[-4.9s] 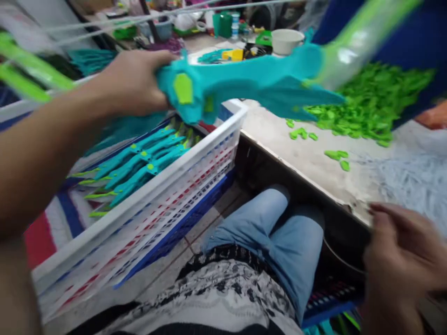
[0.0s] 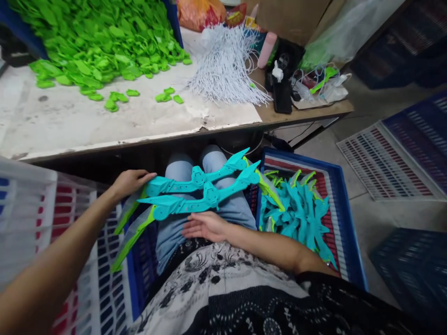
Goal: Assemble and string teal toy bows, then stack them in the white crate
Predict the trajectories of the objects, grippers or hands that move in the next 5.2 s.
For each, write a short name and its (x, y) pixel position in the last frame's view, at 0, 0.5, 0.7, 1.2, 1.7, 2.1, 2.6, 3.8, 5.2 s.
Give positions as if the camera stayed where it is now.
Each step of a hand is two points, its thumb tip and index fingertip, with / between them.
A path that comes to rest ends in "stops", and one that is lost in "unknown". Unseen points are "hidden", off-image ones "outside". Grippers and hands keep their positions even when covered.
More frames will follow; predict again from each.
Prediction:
teal toy bow with green tips: (199, 179) (193, 177) (194, 176) (196, 177) (199, 173) (197, 166) (197, 166) (199, 169) (202, 165)
small green plastic cap: (178, 99) (178, 99) (178, 99) (178, 99) (178, 99) (176, 100) (194, 116) (203, 169) hidden
small green plastic cap: (161, 98) (161, 98) (161, 98) (161, 98) (161, 98) (161, 98) (161, 98) (161, 98) (185, 113)
left hand: (154, 175)/(150, 180) (239, 161)/(230, 161) (240, 157)/(233, 161) (240, 157)/(233, 154) (184, 187)/(180, 174) (186, 189)/(187, 177) (190, 192)/(192, 189) (204, 162)/(202, 160) (202, 171)/(201, 166)
right hand: (193, 210)/(190, 220) (257, 169)/(253, 174) (255, 168)/(255, 175) (255, 156)/(261, 165) (232, 126)/(231, 129) (178, 98)/(176, 100) (191, 114)/(192, 111) (201, 172)/(201, 157) (181, 115)/(179, 114)

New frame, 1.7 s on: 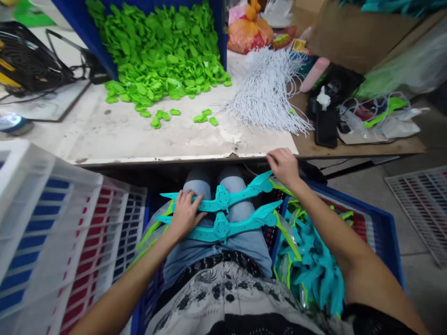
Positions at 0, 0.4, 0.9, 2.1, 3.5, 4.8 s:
small green plastic cap: (214, 121) (213, 122) (228, 139) (226, 193) hidden hidden
small green plastic cap: (198, 118) (198, 118) (198, 118) (198, 118) (220, 137) (220, 145)
left hand: (205, 210)/(203, 195) (207, 215)/(210, 201) (210, 219)/(212, 214) (229, 189)/(226, 184) (225, 199)/(225, 190) (230, 191)/(228, 193)
right hand: (265, 157)/(263, 159) (216, 121)/(213, 122) (225, 138)/(226, 135) (224, 197)/(226, 181) (216, 139)/(214, 137) (220, 152)/(220, 148)

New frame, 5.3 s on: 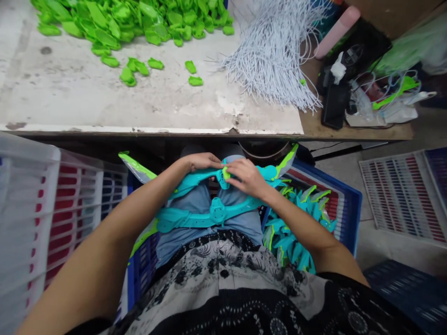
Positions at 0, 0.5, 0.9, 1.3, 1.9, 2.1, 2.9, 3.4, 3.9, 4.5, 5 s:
teal toy bow with green tips: (218, 212) (218, 212) (218, 212) (218, 212) (218, 212) (218, 212) (219, 209) (221, 200) (222, 202) (222, 205) (222, 201)
small green plastic cap: (226, 173) (224, 176) (225, 176) (225, 178) (223, 181) (222, 179) (217, 168) stops
small green plastic cap: (196, 81) (196, 81) (196, 81) (196, 81) (196, 81) (196, 81) (192, 78) (225, 99) (224, 137) (222, 204) (222, 204)
left hand: (228, 168)/(224, 173) (228, 172)/(224, 174) (228, 173)/(226, 173) (227, 176)/(221, 173) (228, 179)/(226, 169) (225, 178)/(228, 165) (220, 211)/(216, 190) (224, 201)/(221, 187) (223, 195)/(224, 192) (228, 196)/(223, 198) (225, 199)/(224, 193)
right hand: (225, 177)/(222, 169) (222, 181)/(222, 175) (224, 182)/(224, 170) (224, 183)/(223, 172) (221, 183)/(223, 157) (228, 181)/(230, 160) (193, 82)/(191, 84) (218, 108)/(215, 97) (221, 147)/(219, 138) (223, 211)/(219, 204) (220, 210)/(220, 188)

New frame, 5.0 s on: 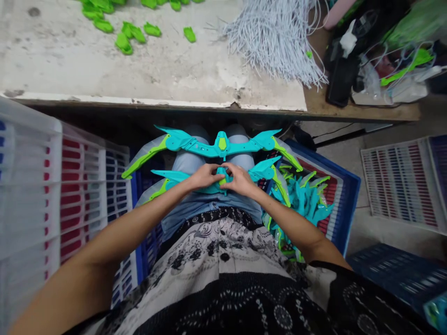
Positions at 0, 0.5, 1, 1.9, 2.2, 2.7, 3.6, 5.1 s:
teal toy bow with green tips: (222, 180) (223, 181) (227, 192) (227, 185) (228, 186) (226, 188) (229, 187) (229, 183)
small green plastic cap: (189, 34) (189, 34) (210, 78) hidden hidden hidden (224, 127) (252, 88)
left hand: (226, 175)/(225, 172) (216, 187)/(225, 172) (226, 199)/(225, 189) (230, 185)/(224, 186) (232, 185)/(224, 187) (231, 186)/(221, 186) (232, 185)/(225, 186) (231, 179)/(224, 184)
right hand: (221, 187)/(220, 167) (201, 54)/(196, 46) (214, 66)/(213, 78) (224, 110)/(215, 112) (221, 120)/(213, 123) (214, 141)/(206, 135) (227, 119)/(224, 120) (249, 95)/(248, 92)

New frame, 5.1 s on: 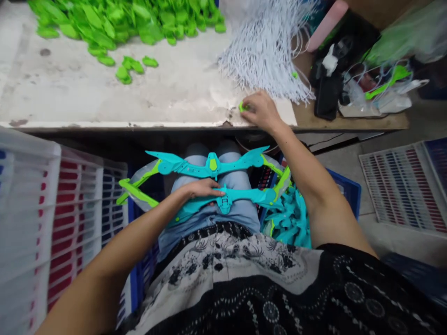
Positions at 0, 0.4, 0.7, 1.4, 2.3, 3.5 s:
teal toy bow with green tips: (225, 199) (225, 203) (224, 203) (216, 199) (212, 193) (210, 193)
small green plastic cap: (243, 108) (225, 203) (225, 205) hidden hidden hidden
white elastic string: hidden hidden hidden hidden (281, 139) (270, 166)
left hand: (226, 196)/(220, 200) (226, 195)/(224, 199) (227, 200)/(222, 198) (216, 205)/(222, 194) (210, 209)/(219, 197) (285, 208)/(287, 209)
right hand: (241, 115)/(240, 112) (226, 211)/(223, 206) (226, 210)/(223, 204) (250, 167)/(246, 162) (291, 139)/(293, 139) (295, 208)/(291, 208)

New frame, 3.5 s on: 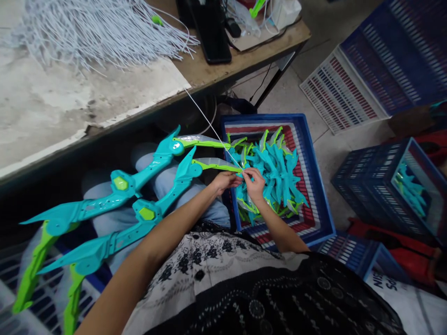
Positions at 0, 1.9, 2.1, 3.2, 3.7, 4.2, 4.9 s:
teal toy bow with green tips: (122, 184) (122, 184) (122, 184) (123, 183) (121, 182) (131, 181) (134, 169)
teal toy bow with green tips: (146, 213) (154, 219) (149, 221) stops
small green plastic cap: (147, 213) (151, 221) (147, 221) hidden hidden (152, 221) (152, 221)
white elastic string: (220, 140) (172, 236) stops
white elastic string: hidden hidden (166, 23) (218, 115) (214, 118) (115, 216) (43, 242)
left hand: (239, 176)/(240, 176) (152, 223)/(151, 208) (145, 223)/(143, 206) (229, 151)/(230, 148) (213, 156)/(211, 160) outside outside

